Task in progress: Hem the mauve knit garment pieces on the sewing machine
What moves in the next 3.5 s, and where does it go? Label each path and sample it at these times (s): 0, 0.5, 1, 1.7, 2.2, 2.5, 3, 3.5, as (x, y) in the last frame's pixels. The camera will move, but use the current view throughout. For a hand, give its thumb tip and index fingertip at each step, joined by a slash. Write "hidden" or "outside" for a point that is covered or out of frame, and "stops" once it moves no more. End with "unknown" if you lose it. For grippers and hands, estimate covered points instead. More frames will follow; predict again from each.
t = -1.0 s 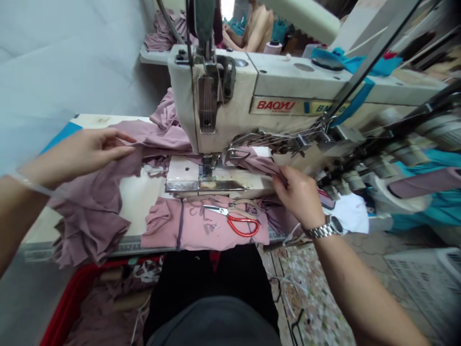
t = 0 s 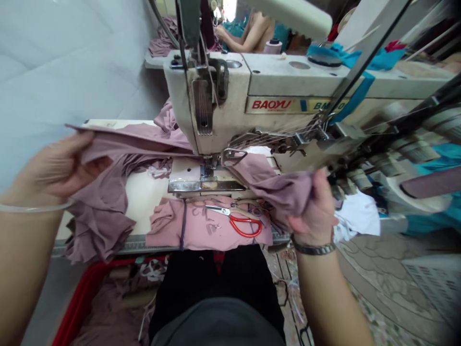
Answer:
mauve knit garment piece: (162, 144) (184, 158) stops
right hand: (307, 174)/(283, 174) (234, 195)/(226, 183) (221, 192)/(216, 178) (219, 199)/(214, 184) (217, 197)/(211, 182) (217, 195)/(209, 182) (214, 194)/(209, 179) (213, 189)/(207, 180)

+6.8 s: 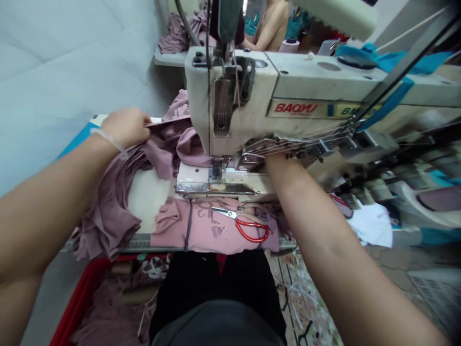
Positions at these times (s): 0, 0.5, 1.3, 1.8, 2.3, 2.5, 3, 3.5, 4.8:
mauve knit garment piece: (167, 133) (168, 148) (187, 156) (185, 154) (184, 155) (183, 155) (182, 156) (183, 155) (187, 159)

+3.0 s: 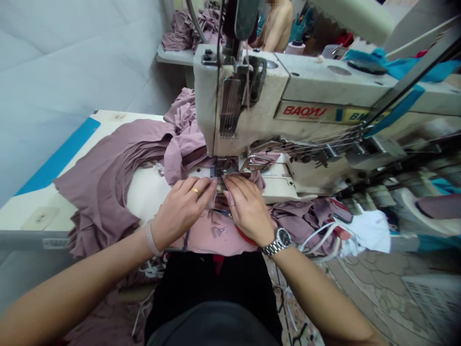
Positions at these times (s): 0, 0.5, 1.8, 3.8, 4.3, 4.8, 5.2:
mauve knit garment piece: hidden hidden hidden (171, 126) (157, 130) (176, 148) (184, 151)
left hand: (205, 198)/(217, 183) (208, 198)/(217, 184) (209, 199)/(217, 191) (192, 100)/(189, 100) unknown
right hand: (226, 196)/(223, 181) (221, 199)/(219, 183) (223, 196)/(217, 188) unknown

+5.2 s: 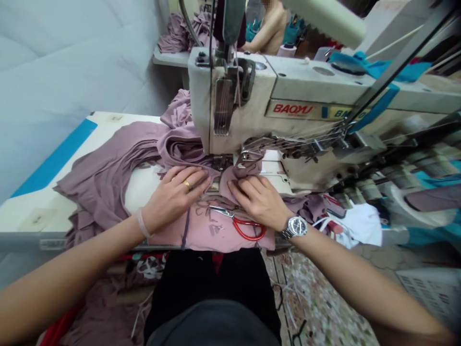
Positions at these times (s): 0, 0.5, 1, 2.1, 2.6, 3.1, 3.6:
left hand: (199, 192)/(211, 182) (206, 197)/(215, 186) (207, 196)/(216, 182) (206, 191)/(215, 177) (208, 195)/(213, 187) (212, 188)/(214, 178) (211, 186)/(214, 176)
right hand: (240, 195)/(228, 185) (230, 198)/(221, 184) (224, 197)/(219, 178) (220, 193)/(217, 177) (220, 193)/(215, 187) (220, 187)/(215, 178) (223, 187)/(215, 177)

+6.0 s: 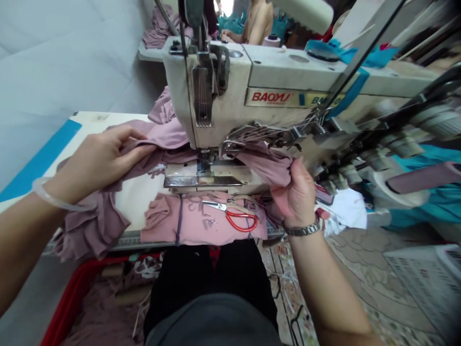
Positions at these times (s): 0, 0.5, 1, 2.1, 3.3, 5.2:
mauve knit garment piece: (162, 137) (149, 144) (172, 145) (173, 148) (172, 147) (175, 142)
left hand: (153, 149)/(147, 146) (96, 145)/(94, 145) (189, 188)/(201, 179) (194, 190)/(205, 175) (206, 189)/(204, 174) unknown
right hand: (300, 159)/(286, 160) (288, 170)/(278, 168) (228, 188)/(215, 179) (210, 191)/(205, 176) (209, 179)/(205, 174) (238, 155)/(237, 148)

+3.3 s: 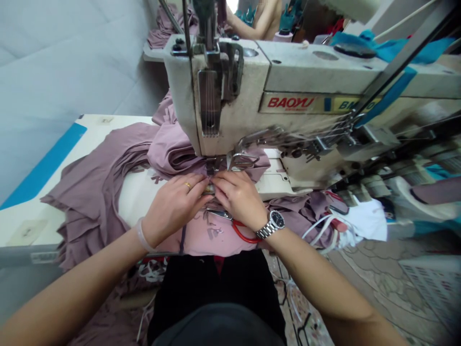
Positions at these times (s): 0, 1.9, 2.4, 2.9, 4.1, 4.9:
mauve knit garment piece: hidden (154, 116) (139, 128) (156, 155) (174, 154) (173, 154)
right hand: (214, 188)/(210, 182) (245, 160)/(244, 153) unknown

